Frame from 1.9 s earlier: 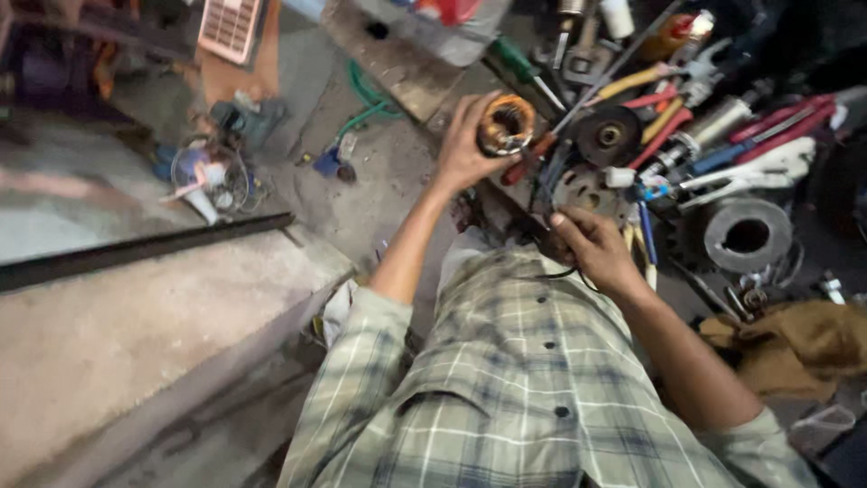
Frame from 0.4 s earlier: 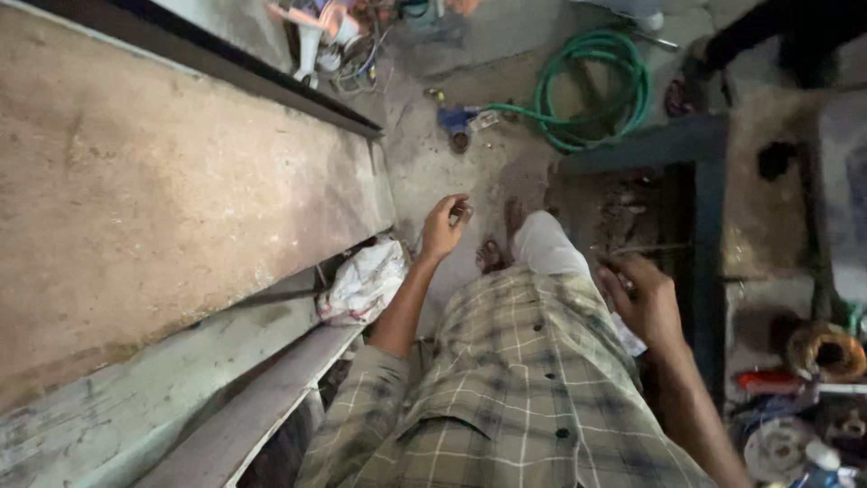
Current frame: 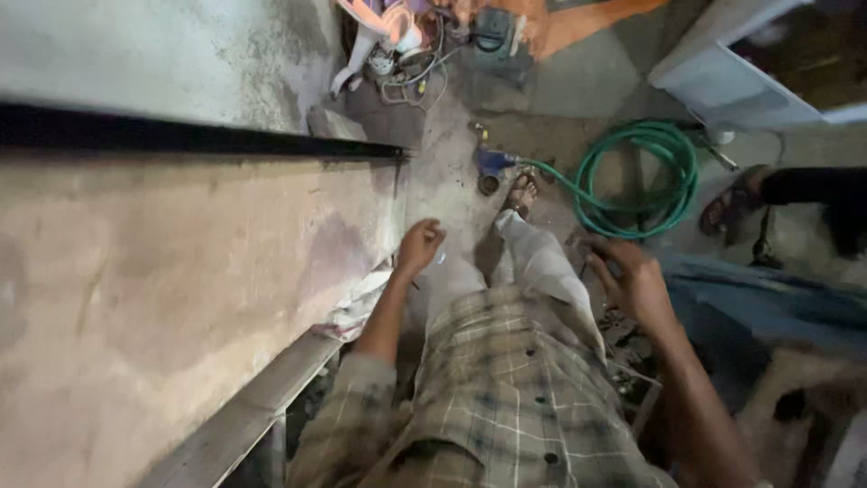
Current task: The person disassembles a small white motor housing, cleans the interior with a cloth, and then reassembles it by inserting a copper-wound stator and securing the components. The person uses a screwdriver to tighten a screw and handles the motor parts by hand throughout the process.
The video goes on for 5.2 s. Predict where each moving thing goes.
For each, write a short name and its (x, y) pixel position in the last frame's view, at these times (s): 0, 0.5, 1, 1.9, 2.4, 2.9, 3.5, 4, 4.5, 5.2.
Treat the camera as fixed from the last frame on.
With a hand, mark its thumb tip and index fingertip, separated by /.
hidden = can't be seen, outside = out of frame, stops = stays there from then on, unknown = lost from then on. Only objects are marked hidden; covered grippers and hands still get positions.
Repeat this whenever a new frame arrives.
small white motor: hidden hidden hidden (459, 103) (572, 264) (583, 481) outside outside outside outside
left hand: (451, 226)/(443, 214) (418, 70)/(401, 70) (394, 44)/(364, 42) (425, 100)/(463, 79) (545, 303)/(586, 227) outside/(622, 469) outside outside outside outside
right hand: (588, 252)/(588, 239) (605, 240)/(608, 239) (607, 235)/(609, 238) (578, 250)/(578, 249) (628, 314)/(640, 299) outside outside outside outside outside

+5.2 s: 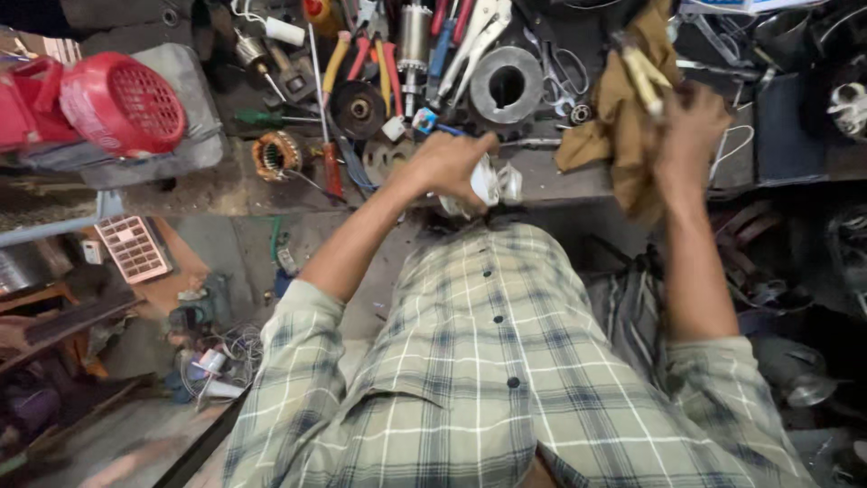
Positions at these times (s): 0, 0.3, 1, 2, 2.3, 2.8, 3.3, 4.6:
small white motor: (477, 183) (487, 164) (468, 172) (474, 157) (475, 156) (474, 156) (475, 155) (478, 149)
left hand: (479, 212)/(490, 150) (488, 178)/(478, 127) (499, 191)/(436, 176) (495, 168)/(444, 143) (495, 166)/(445, 143) (494, 166)/(445, 143) (497, 166)/(444, 143) (501, 163)/(445, 139)
right hand: (659, 116)/(667, 89) (529, 173)/(512, 146) (495, 183)/(492, 172) (501, 141)/(505, 132) (506, 140)/(505, 132) (507, 152)/(504, 144) (499, 141)/(506, 135) (502, 137)/(506, 131)

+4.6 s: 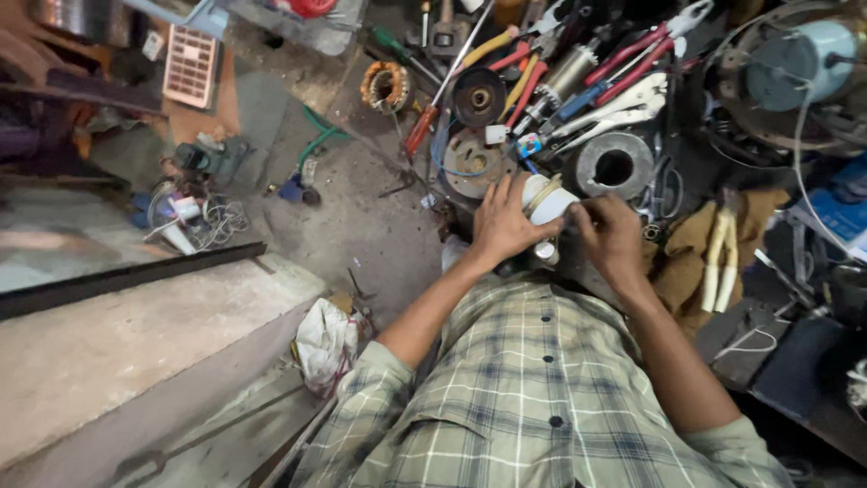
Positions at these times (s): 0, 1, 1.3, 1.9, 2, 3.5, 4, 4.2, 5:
small white motor: (547, 199) (542, 203) (542, 202) (540, 201) (540, 202) (541, 204) (540, 204) (542, 205) (541, 217)
left hand: (558, 225)/(527, 172) (555, 221)/(526, 173) (554, 221)/(523, 172) (553, 223)/(523, 175) (553, 222)/(524, 174) (552, 225)/(521, 177) (550, 225)/(521, 176) (552, 223)/(522, 174) (512, 209)/(522, 215)
right hand: (575, 205)/(581, 202) (568, 207)/(577, 207) (574, 211)/(581, 202) (571, 210)/(575, 205) (572, 214)/(576, 205) (573, 217)/(579, 207) (587, 261)/(592, 246) (580, 234)/(583, 220) (550, 248)/(567, 229)

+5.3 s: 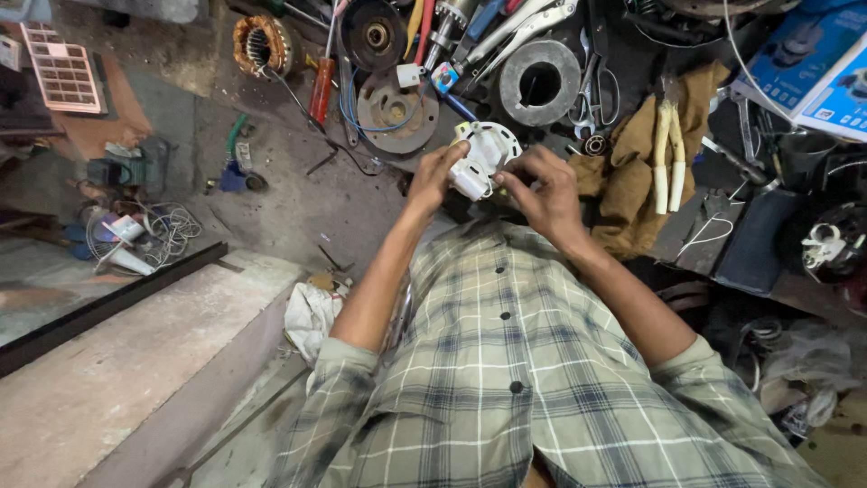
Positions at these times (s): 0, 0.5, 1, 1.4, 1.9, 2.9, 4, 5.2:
small white motor: (484, 153) (484, 155) (464, 150) (464, 138) (464, 145) stops
left hand: (460, 149)/(471, 160) (461, 180)/(450, 154) (451, 146)/(435, 126) (491, 169)/(433, 125) (484, 170)/(435, 122) (479, 183)/(440, 125) (486, 170)/(441, 120) (488, 171)/(440, 120)
right hand: (500, 180)/(505, 172) (502, 184)/(499, 172) (481, 173)/(482, 163) (486, 144)/(492, 136) (483, 156)/(490, 139) (496, 154)/(503, 148) (509, 149)/(505, 110) (498, 151)/(498, 138)

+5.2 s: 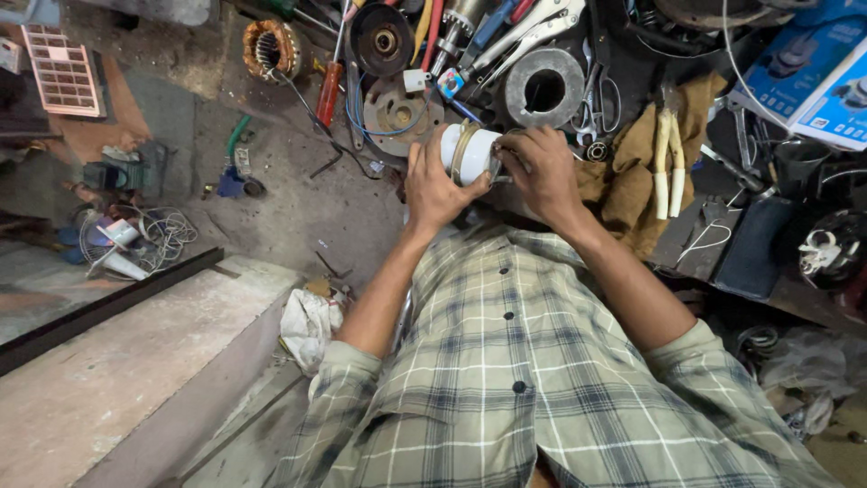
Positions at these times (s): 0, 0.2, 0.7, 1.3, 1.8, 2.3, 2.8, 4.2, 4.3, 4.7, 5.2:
long thin bolt: hidden hidden hidden hidden hidden hidden hidden (419, 127) (397, 118) (468, 168) (530, 198)
left hand: (491, 176)/(444, 125) (491, 174)/(443, 125) (492, 176)/(443, 125) (489, 176)/(443, 126) (486, 174)/(440, 125) (484, 178)/(439, 129) (484, 178)/(439, 127) (399, 112)/(403, 107) (369, 104)/(373, 98) (459, 168)/(460, 155) (495, 163)/(456, 120)
right hand: (502, 155)/(501, 143) (502, 143)/(508, 130) (500, 153)/(508, 136) (519, 167)/(522, 154) (550, 154)/(554, 141) (563, 191)/(560, 183) (548, 192)/(551, 179) (475, 192)/(479, 146) (477, 192)/(480, 147) (497, 193)/(495, 164) (545, 200)/(540, 183)

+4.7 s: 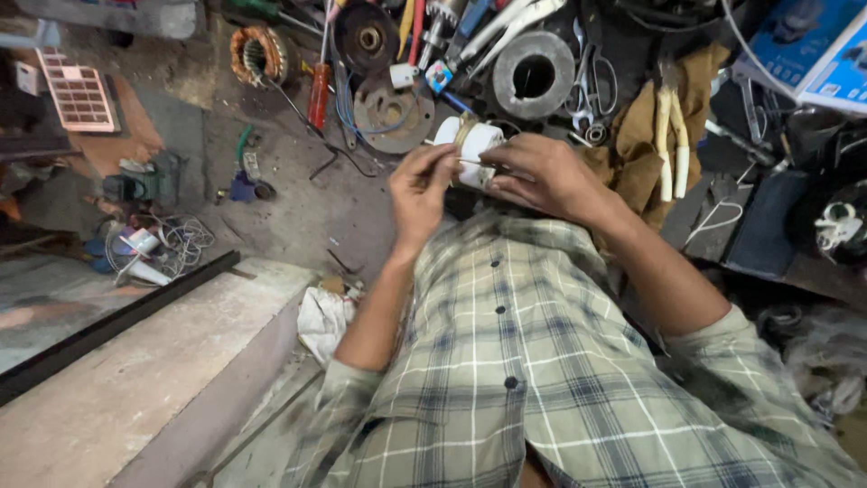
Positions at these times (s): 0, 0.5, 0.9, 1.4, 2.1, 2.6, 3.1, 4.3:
small metal wrench: hidden hidden (504, 146) (523, 145) (512, 152) (524, 147) (531, 127) (517, 147)
long thin bolt: (462, 160) (526, 186) (526, 186) (526, 186) (526, 186) (526, 186) (526, 186) hidden
left hand: (452, 160)/(453, 147) (489, 153)/(448, 111) (475, 169)/(433, 119) (492, 182)/(439, 139) (482, 165)/(440, 126) (494, 145)/(445, 115) (501, 133)/(450, 101) (489, 145)/(446, 114)
right hand: (493, 184)/(489, 155) (544, 187)/(538, 170) (502, 141)/(502, 132) (511, 141)/(514, 134) (494, 146)/(499, 134) (502, 136)/(497, 123) (517, 120)/(515, 108) (502, 156)/(499, 138)

